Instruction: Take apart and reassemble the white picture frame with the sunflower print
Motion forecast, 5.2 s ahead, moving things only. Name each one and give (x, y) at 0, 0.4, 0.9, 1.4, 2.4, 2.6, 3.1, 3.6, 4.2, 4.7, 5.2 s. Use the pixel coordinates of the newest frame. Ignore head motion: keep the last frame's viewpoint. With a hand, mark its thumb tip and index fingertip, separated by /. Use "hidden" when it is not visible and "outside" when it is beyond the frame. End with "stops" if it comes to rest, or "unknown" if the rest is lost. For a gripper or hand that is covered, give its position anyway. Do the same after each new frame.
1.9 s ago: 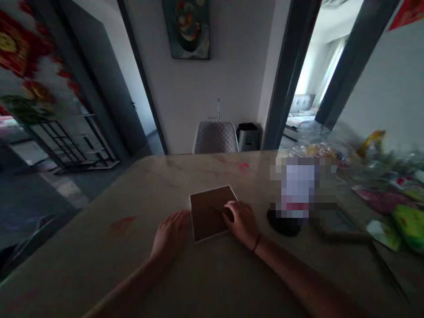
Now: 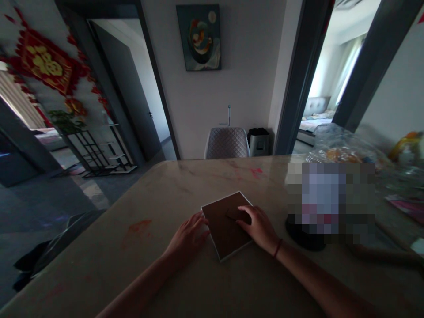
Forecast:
white picture frame: (230, 224) (229, 228) (230, 231) (232, 230) (232, 230) (232, 230) (232, 230) (232, 230) (233, 229) (238, 220) (242, 216)
brown backing board: (230, 224) (229, 228) (230, 231) (229, 230) (231, 229) (230, 229) (228, 230) (225, 230) (224, 230) (203, 224) (191, 221)
left hand: (207, 232)/(208, 228) (208, 229)/(207, 227) (203, 226)/(207, 217) (202, 225)/(204, 214) (210, 253)/(207, 215) (211, 257)/(206, 215) (209, 255)/(208, 217) (202, 233)/(211, 220) (200, 219)/(199, 228) (182, 213)/(183, 219) (167, 213)/(169, 214)
right hand: (239, 220)/(238, 209) (234, 224)/(237, 216) (229, 221)/(238, 216) (231, 222)/(240, 217) (233, 220)/(241, 218) (233, 221)/(241, 218) (230, 223)/(238, 220) (226, 223)/(235, 220) (253, 210)/(253, 212) (258, 206)/(256, 207) (262, 204)/(260, 204)

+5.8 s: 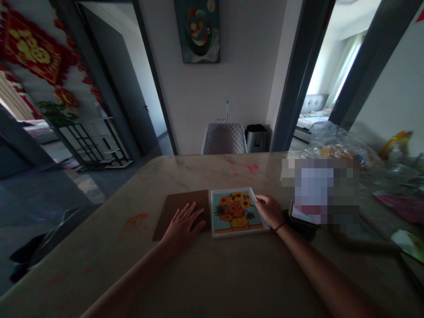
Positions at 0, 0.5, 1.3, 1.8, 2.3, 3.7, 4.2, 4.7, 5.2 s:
sunflower print: (235, 211) (236, 210) (235, 208) (232, 209) (231, 207) (231, 203) (225, 198) (212, 189) (234, 215)
left hand: (205, 224)/(204, 212) (210, 227)/(211, 211) (216, 237)/(219, 219) (215, 235)/(217, 218) (215, 235)/(218, 218) (213, 228)/(216, 211) (210, 222)/(215, 210) (200, 218)/(206, 213) (202, 227)/(213, 210)
right hand: (257, 201)/(253, 199) (260, 200)/(256, 200) (254, 200)/(252, 192) (254, 201)/(250, 201) (249, 201)/(246, 203) (248, 193)/(243, 191) (247, 189)/(236, 195) (247, 200)/(243, 202) (256, 186)/(241, 193)

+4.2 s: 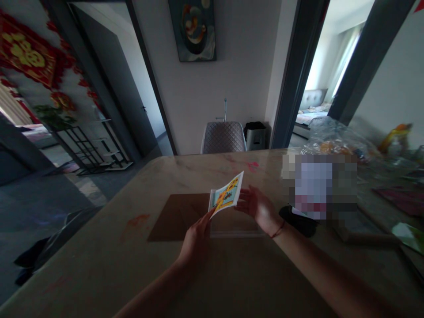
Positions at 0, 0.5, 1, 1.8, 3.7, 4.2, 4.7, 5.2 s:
sunflower print: (225, 196) (212, 188) (235, 213) (220, 215) (224, 205) (229, 207) (228, 199) (225, 205)
left hand: (211, 220)/(216, 209) (201, 217)/(207, 212) (203, 226)/(214, 209) (203, 227)/(215, 216) (199, 224)/(199, 201) (203, 223)/(209, 214) (197, 213)/(197, 200) (202, 212)/(202, 209)
right hand: (247, 187)/(237, 193) (247, 198)/(244, 200) (256, 184)/(241, 191) (249, 195)/(241, 191) (250, 187)/(249, 185) (247, 191)/(244, 190) (250, 196)/(250, 189) (245, 198)/(242, 195)

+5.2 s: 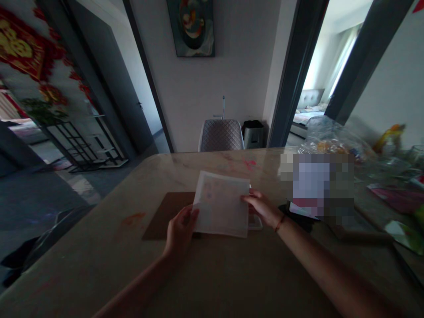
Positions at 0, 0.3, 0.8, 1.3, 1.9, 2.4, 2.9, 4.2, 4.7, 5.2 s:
brown backing board: (176, 215) (176, 215) (176, 215) (176, 215) (176, 215) (176, 215) (176, 214) (169, 208) (181, 196) (175, 191)
sunflower print: (222, 204) (236, 201) (237, 206) (235, 207) stops
left hand: (199, 211)/(199, 208) (203, 216)/(203, 208) (213, 227)/(216, 220) (218, 235)/(222, 225) (218, 233)/(218, 223) (217, 233)/(218, 223) (183, 207)/(177, 201) (153, 201)/(156, 193) (163, 189)/(162, 182) (154, 191)/(145, 183)
right hand: (242, 197)/(240, 193) (253, 190)/(250, 191) (252, 191)/(250, 195) (247, 195)/(244, 193) (251, 195)/(248, 188) (249, 209)/(246, 200) (255, 188)/(252, 194) (252, 193)/(250, 193) stops

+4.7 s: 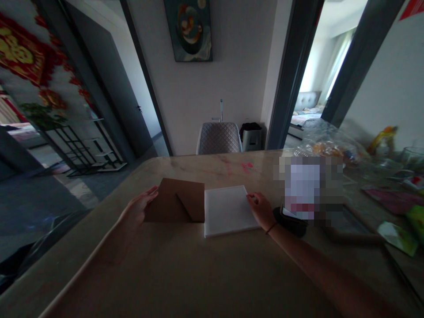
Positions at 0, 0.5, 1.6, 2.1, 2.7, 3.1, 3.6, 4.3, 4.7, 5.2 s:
white picture frame: (229, 210) (229, 210) (229, 210) (229, 210) (229, 210) (229, 210) (223, 216) stops
brown backing board: (177, 201) (171, 195) (228, 209) (225, 208) (221, 206) (223, 206) (228, 210) (225, 209) stops
left hand: (159, 193)/(158, 186) (150, 195)/(142, 188) (201, 208)/(202, 203) (200, 206)/(203, 206) (196, 202)/(197, 200) (199, 203)/(201, 202) (196, 206)/(193, 196) (199, 206)/(200, 207) stops

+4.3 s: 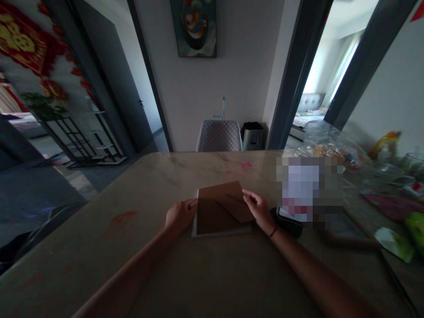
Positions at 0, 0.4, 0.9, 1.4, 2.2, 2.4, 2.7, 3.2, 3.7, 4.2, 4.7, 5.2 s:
white picture frame: (221, 210) (220, 210) (220, 211) (220, 211) (219, 211) (219, 212) (219, 211) (219, 210) (218, 210) (219, 202) stops
brown backing board: (222, 208) (221, 209) (222, 209) (220, 209) (219, 209) (220, 210) (219, 211) (219, 210) (218, 210) (219, 202) (218, 198) (218, 198)
left hand: (196, 203)/(197, 204) (195, 203)/(197, 205) (196, 203)/(196, 203) (198, 204)/(197, 203) (199, 203)/(197, 202) (203, 204)/(197, 200) (203, 204)/(197, 200) (195, 203)/(196, 202) (195, 204)/(195, 198) (202, 200)/(201, 192) (183, 201)/(186, 181) (192, 197)/(191, 187)
right hand: (244, 196)/(241, 192) (243, 197)/(240, 193) (243, 198)/(241, 194) (239, 201)/(240, 193) (239, 205)/(235, 197) (239, 204)/(234, 197) (239, 205)/(234, 198) (244, 202)/(243, 192) (242, 203)/(237, 199) (238, 198)/(239, 194) (250, 205)/(242, 182) (245, 195)/(244, 196)

